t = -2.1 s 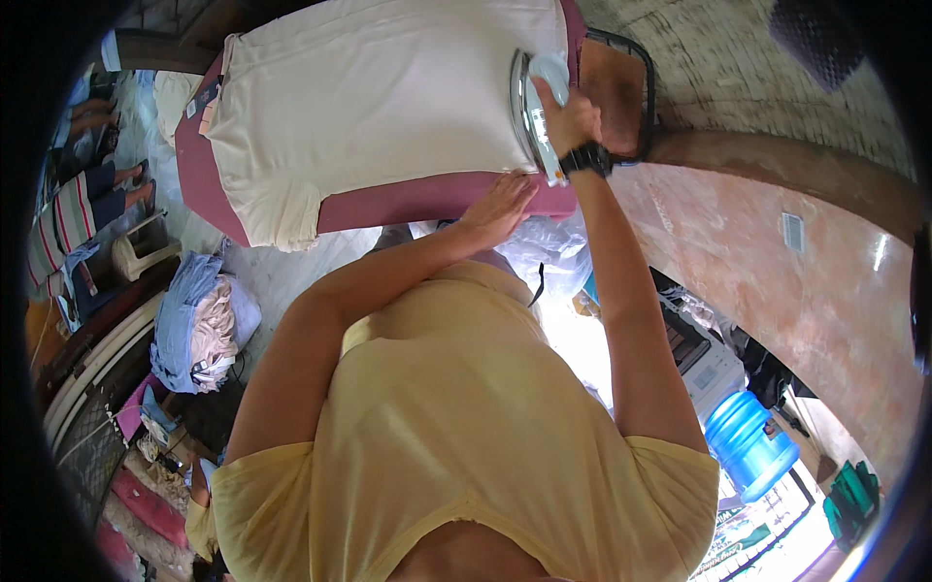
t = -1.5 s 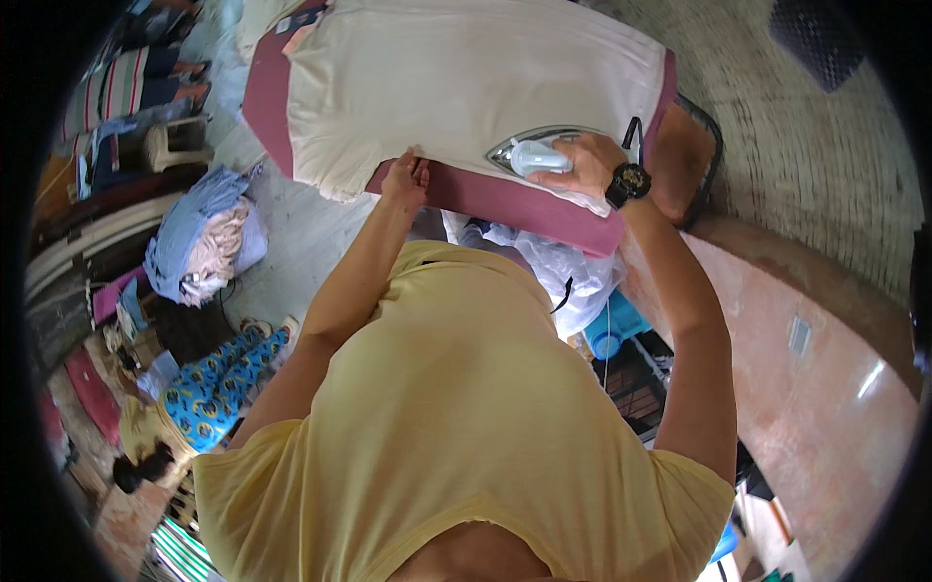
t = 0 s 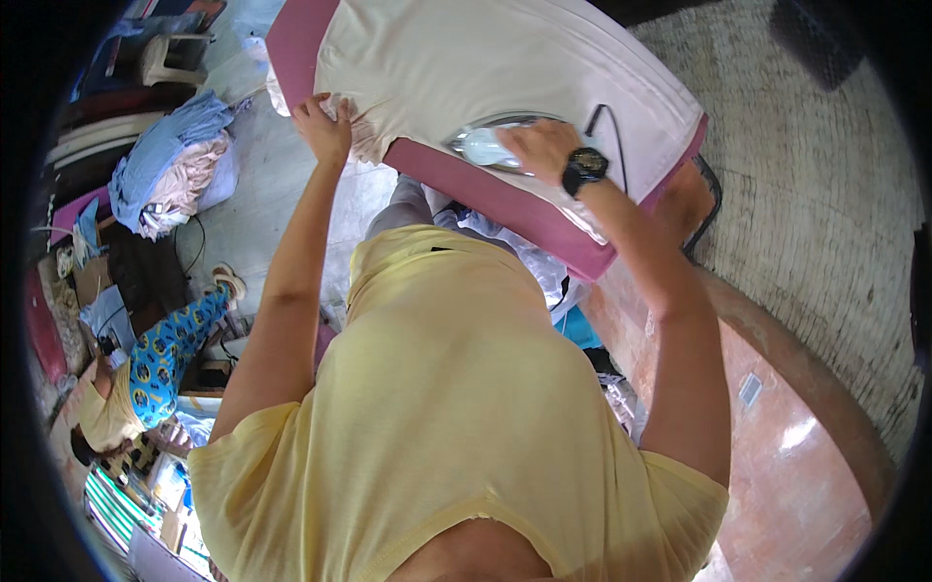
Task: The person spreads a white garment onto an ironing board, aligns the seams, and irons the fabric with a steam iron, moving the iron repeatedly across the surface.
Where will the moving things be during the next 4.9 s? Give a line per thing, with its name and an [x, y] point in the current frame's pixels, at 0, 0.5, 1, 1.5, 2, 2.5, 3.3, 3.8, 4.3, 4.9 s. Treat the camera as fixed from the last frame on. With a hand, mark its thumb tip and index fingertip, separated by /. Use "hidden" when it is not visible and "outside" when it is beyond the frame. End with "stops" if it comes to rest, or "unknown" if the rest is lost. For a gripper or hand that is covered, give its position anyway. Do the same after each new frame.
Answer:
white and light blue steam iron: [517, 144] [567, 170] [631, 181] [633, 209] [655, 202] [474, 114] [579, 123] [508, 67] [627, 232] [652, 179]
white T-shirt with tags: [488, 84] [507, 97] [507, 97] [507, 97] [507, 97] [483, 64] [496, 83] [512, 82] stops
left hand: [345, 102]/[328, 96] [472, 181]/[479, 141] [471, 180]/[479, 141] [470, 180]/[483, 146] [456, 163]/[459, 128] [340, 72]/[323, 80] [335, 38]/[330, 46] [437, 69]/[444, 42] [474, 91]/[485, 61] [474, 90]/[487, 60]
right hand: [501, 140]/[519, 146] [567, 168]/[575, 174] [636, 182]/[640, 190] [642, 217]/[646, 214] [660, 201]/[665, 204] [453, 114]/[478, 96] [574, 115]/[585, 123] [514, 57]/[517, 73] [646, 223]/[646, 235] [667, 168]/[669, 189]

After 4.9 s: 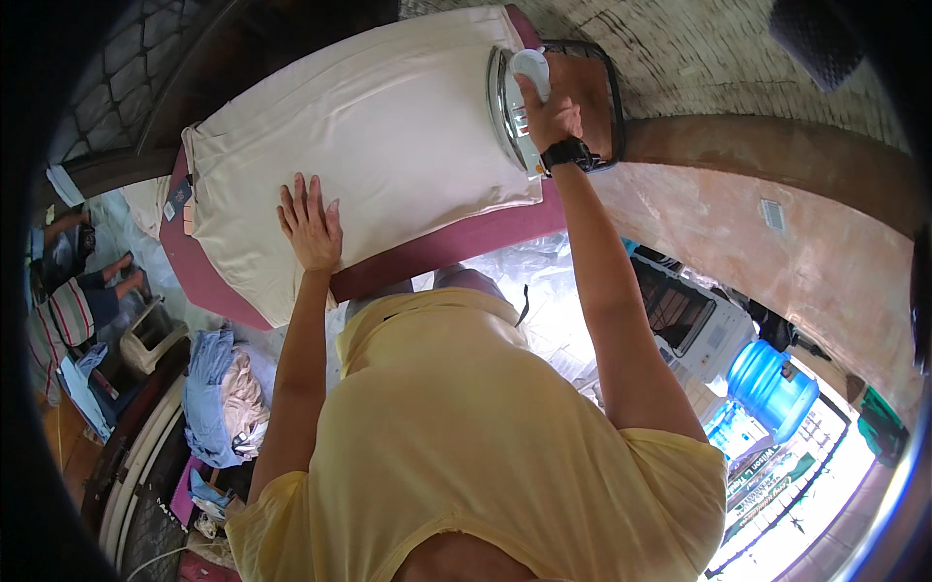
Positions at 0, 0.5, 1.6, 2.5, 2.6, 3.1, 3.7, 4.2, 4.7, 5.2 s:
white and light blue steam iron: [521, 109] [600, 112] [594, 119] stops
white T-shirt with tags: [364, 153] [364, 147] [350, 146] [386, 221] [376, 211] [369, 201] [380, 191] [385, 196] [393, 193] [385, 197]
left hand: [334, 203]/[316, 177] [246, 254]/[217, 268] [225, 292]/[229, 287] [325, 389]/[324, 392] [287, 358]/[273, 362] [276, 145]/[286, 119] [264, 116]/[257, 113] [461, 60]/[459, 46] [486, 54]/[482, 50] [504, 108]/[514, 86]
right hand: [520, 90]/[546, 96] [600, 74]/[619, 97] [544, 150]/[553, 149] [556, 311]/[571, 306] [559, 253]/[573, 239] [493, 102]/[495, 86] [493, 55]/[504, 53] [526, 193]/[536, 188] [534, 191]/[544, 195] [595, 108]/[624, 115]

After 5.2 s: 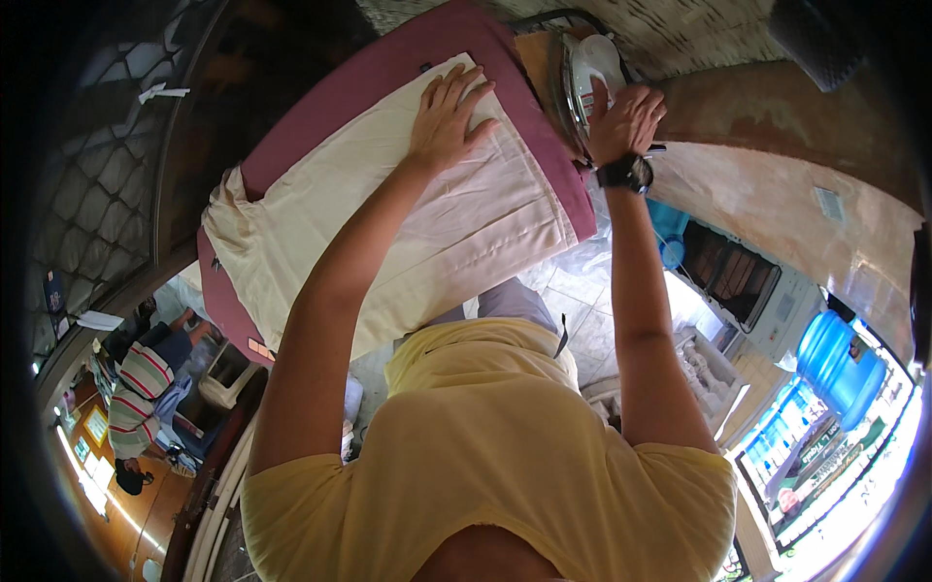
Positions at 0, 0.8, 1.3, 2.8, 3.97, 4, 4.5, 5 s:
white and light blue steam iron: [594, 95] [498, 114] [491, 87] [289, 200] [258, 299] [259, 304] [251, 311] [269, 287]
white T-shirt with tags: [415, 226] [415, 226] [415, 226] [404, 230] [384, 230] [384, 231] [371, 236] [385, 228]
left hand: [492, 114]/[494, 87] [408, 52]/[417, 45] [431, 140]/[408, 106] [249, 282]/[245, 286] [264, 317]/[252, 318] [265, 318]/[253, 318] [288, 336]/[253, 336] [284, 336]/[272, 336]
right hand: [596, 87]/[634, 86] [481, 102]/[522, 107] [474, 66]/[514, 66] [266, 226]/[284, 181] [249, 326]/[255, 289] [249, 328]/[254, 290] [235, 329]/[241, 292] [250, 306]/[268, 264]

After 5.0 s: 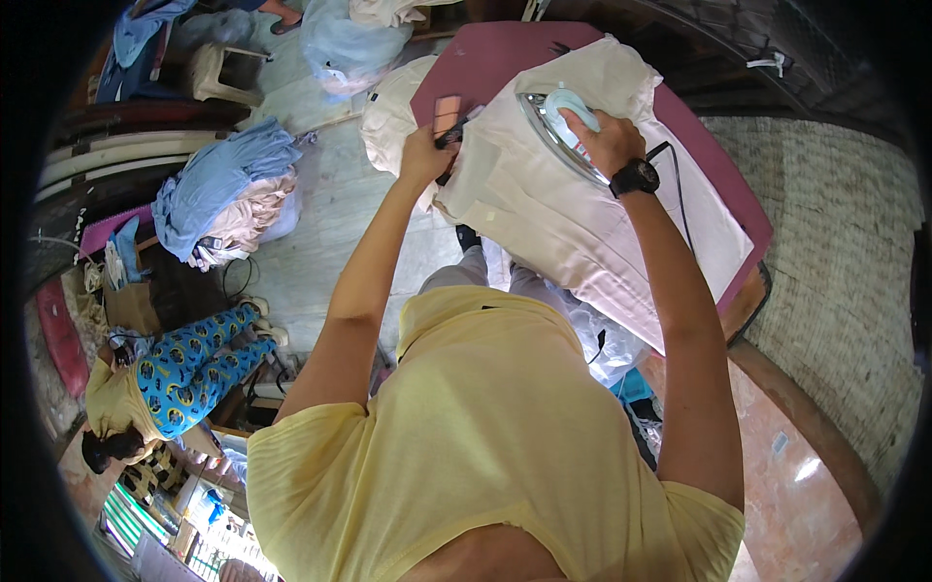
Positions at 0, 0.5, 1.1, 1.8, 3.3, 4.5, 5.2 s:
white and light blue steam iron: [574, 134] [526, 111] [520, 139] [559, 184] [523, 153] [597, 198] [597, 180]
left hand: [454, 142]/[436, 123] [464, 126]/[452, 130] [452, 127]/[443, 128] [467, 171]/[456, 170] [486, 187]/[470, 202] [463, 117]/[448, 125] [479, 112]/[464, 109]
right hand: [562, 118]/[592, 128] [506, 98]/[536, 93] [506, 136]/[538, 127] [548, 191]/[564, 164] [506, 159]/[517, 123] [587, 190]/[596, 179] [583, 168]/[600, 171]

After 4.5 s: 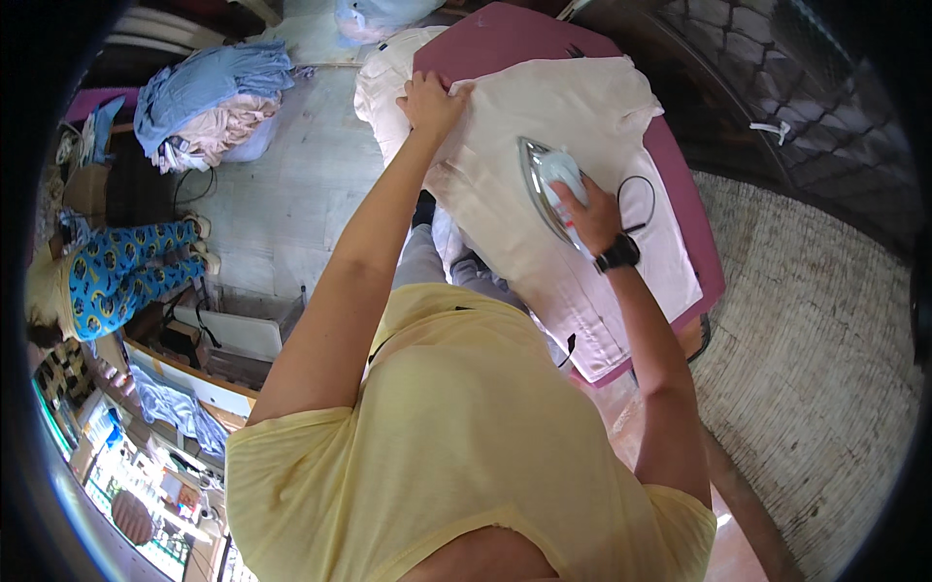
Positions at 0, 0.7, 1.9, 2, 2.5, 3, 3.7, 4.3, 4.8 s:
white and light blue steam iron: [562, 195] [568, 179] [637, 317] [615, 294] [624, 318] [631, 335] [600, 250] [645, 300] [644, 259]
left hand: [460, 83]/[444, 87] [477, 85]/[464, 77] [471, 57]/[466, 51] [468, 55]/[462, 49] [488, 64]/[467, 59] [496, 68]/[471, 64] [501, 65]/[489, 52] [579, 160]/[602, 149] [586, 164]/[609, 147]
right hand: [555, 183]/[567, 178] [558, 162]/[573, 173] [638, 314]/[632, 316] [611, 289]/[603, 292] [621, 317]/[616, 322] [635, 335]/[632, 337] [586, 235]/[586, 245] [638, 292]/[645, 294] [651, 259]/[648, 260]

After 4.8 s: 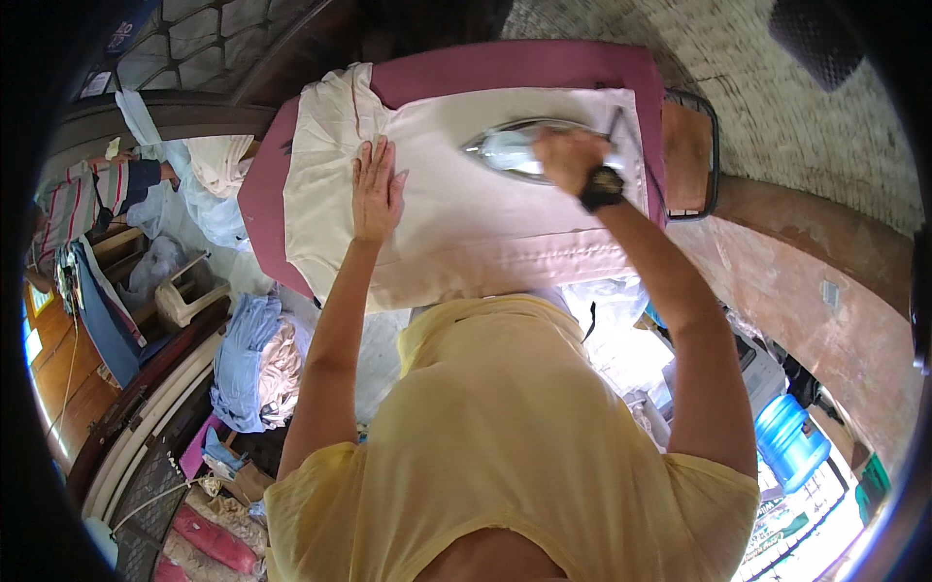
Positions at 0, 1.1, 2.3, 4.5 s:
white and light blue steam iron: [533, 151] [482, 120] [695, 167] [688, 173]
right hand: [536, 144]/[541, 144] [468, 99]/[477, 109] [701, 135]/[708, 131] [636, 216]/[646, 211]

